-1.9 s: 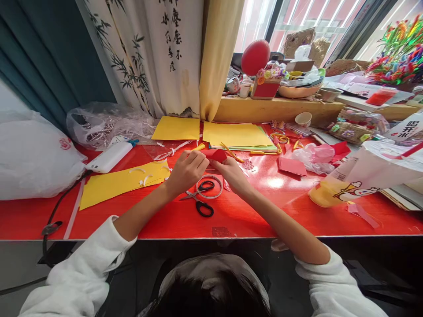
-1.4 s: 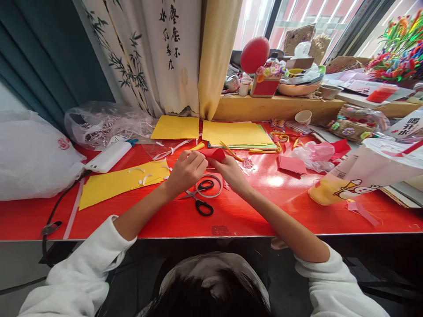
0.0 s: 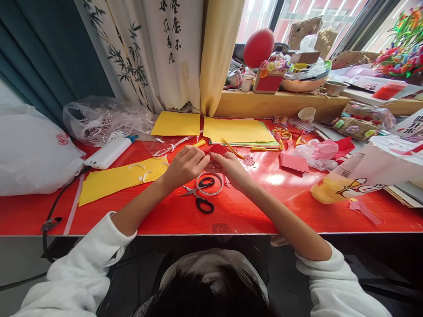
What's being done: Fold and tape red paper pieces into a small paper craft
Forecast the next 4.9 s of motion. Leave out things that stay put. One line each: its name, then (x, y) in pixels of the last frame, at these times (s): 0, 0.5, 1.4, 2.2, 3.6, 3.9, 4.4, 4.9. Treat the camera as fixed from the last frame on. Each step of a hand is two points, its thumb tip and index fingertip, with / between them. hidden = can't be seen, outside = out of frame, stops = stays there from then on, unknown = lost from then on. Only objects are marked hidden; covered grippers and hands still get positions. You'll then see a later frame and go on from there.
right hand: (209, 152)/(205, 158) (212, 157)/(211, 154) (215, 157)/(210, 156) (212, 157)/(213, 157) stops

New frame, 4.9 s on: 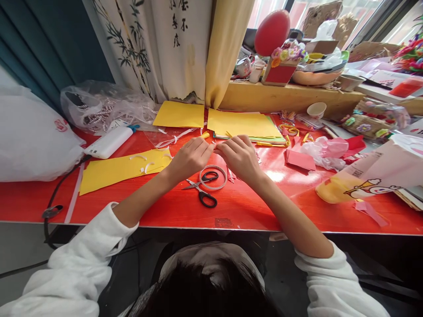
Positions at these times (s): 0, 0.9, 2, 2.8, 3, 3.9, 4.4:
left hand: (209, 152)/(213, 145) (211, 152)/(209, 149) (212, 149)/(213, 150) (207, 146)/(209, 148) (208, 147)/(210, 147) (213, 152)/(213, 152) (212, 149)/(210, 155)

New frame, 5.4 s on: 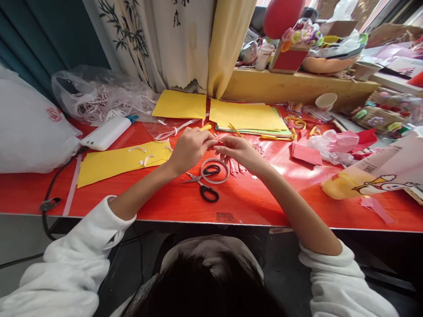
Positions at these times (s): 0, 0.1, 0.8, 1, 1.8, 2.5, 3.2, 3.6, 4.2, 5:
folded red paper piece: (219, 141) (219, 140) (220, 143) (218, 140) (222, 139) (243, 123) (245, 120) (253, 124) (253, 115) (235, 134)
thin white tape roll: (215, 171) (215, 171) (215, 171) (215, 171) (215, 171) (217, 168) (221, 125) (229, 132) (226, 123) (221, 141)
left hand: (215, 140)/(213, 145) (215, 140)/(213, 144) (213, 135)/(212, 139) (215, 137)/(212, 140) (215, 137)/(218, 136) (215, 176)/(208, 176) (206, 119)/(205, 119) (222, 149)/(221, 149) (209, 124)/(212, 128) (209, 139)/(214, 131)
right hand: (214, 148)/(215, 151) (214, 146)/(215, 153) (213, 155)/(209, 150) (213, 141)/(209, 149) (223, 143)/(218, 146) (249, 120)/(243, 110) (234, 126)/(230, 114) (246, 115)/(232, 119) (241, 124)/(240, 114) (224, 155)/(218, 135)

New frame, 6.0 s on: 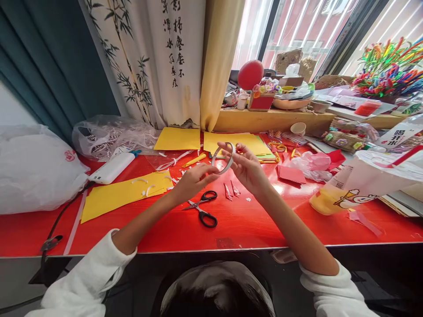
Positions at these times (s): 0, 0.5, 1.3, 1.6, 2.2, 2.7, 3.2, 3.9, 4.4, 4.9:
folded red paper piece: (239, 151) (235, 153) (234, 153) (235, 154) (237, 155) (233, 157) (233, 158) (238, 155) (237, 152) (231, 155)
thin white tape roll: (223, 158) (217, 159) (217, 165) (219, 161) (212, 157) (214, 163) (214, 165) (215, 165) (214, 172) (216, 173)
left hand: (218, 175)/(219, 171) (212, 166)/(217, 170) (216, 170)/(221, 168) (210, 164)/(210, 161) (214, 170)/(213, 166) (210, 172)/(212, 165) (211, 173)/(208, 168) (212, 171)/(206, 172) (212, 170)/(213, 167) (207, 174)/(209, 173)
right hand: (231, 155)/(237, 150) (221, 165)/(227, 157) (220, 168)/(214, 155) (228, 153)/(220, 149) (218, 164)/(213, 156) (210, 174)/(206, 167) (209, 176)/(208, 171) (214, 170)/(216, 167) (217, 169)/(213, 169) (215, 171)/(213, 176)

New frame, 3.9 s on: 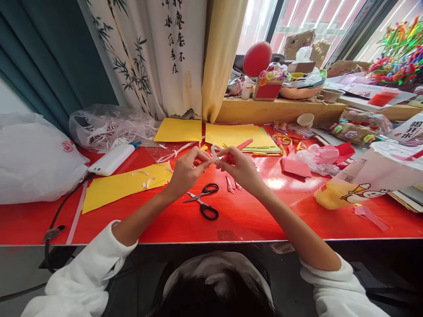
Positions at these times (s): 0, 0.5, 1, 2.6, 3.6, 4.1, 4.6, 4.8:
folded red paper piece: (242, 146) (240, 143) (234, 146) (240, 140) (255, 128) (248, 136) (242, 142) (245, 142)
thin white tape roll: (217, 157) (216, 164) (218, 165) (224, 161) (231, 157) (227, 163) (220, 167) (219, 167)
left hand: (214, 162)/(208, 164) (213, 162)/(215, 159) (208, 166)/(211, 165) (196, 143)/(198, 132) unknown
right hand: (215, 162)/(218, 159) (218, 160)/(215, 161) (217, 163)/(215, 168) (218, 157)/(217, 159) (232, 145)/(230, 146) (225, 157)/(221, 139) (220, 161)/(216, 146) (222, 158)/(218, 142)

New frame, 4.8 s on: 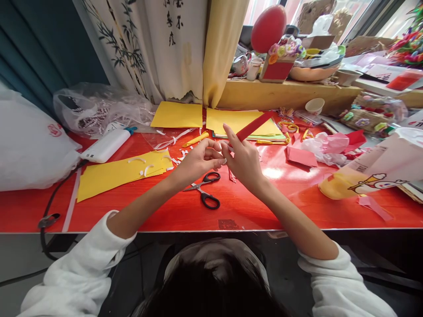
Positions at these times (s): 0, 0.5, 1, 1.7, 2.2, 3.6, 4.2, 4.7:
folded red paper piece: (252, 127) (254, 128) (267, 118) (219, 144) (216, 146) (215, 152) (216, 155) (215, 156)
thin white tape roll: (221, 154) (220, 154) (218, 145) hidden hidden (198, 159) (198, 159) hidden
small white tape piece: hidden hidden (244, 153) (239, 171) (238, 154) (216, 145) stops
left hand: (227, 160)/(219, 153) (227, 162)/(217, 154) (211, 146)/(207, 151) (217, 151)/(219, 147) (215, 154)/(216, 153) (214, 146)/(210, 147) (213, 146)/(211, 149) (213, 146)/(210, 153)
right hand: (225, 145)/(221, 126) (222, 147)/(217, 131) (233, 135)/(225, 126) (216, 168)/(215, 181) (221, 143)/(215, 138) (217, 149)/(216, 151) (220, 148)/(217, 152) (219, 150)/(214, 155)

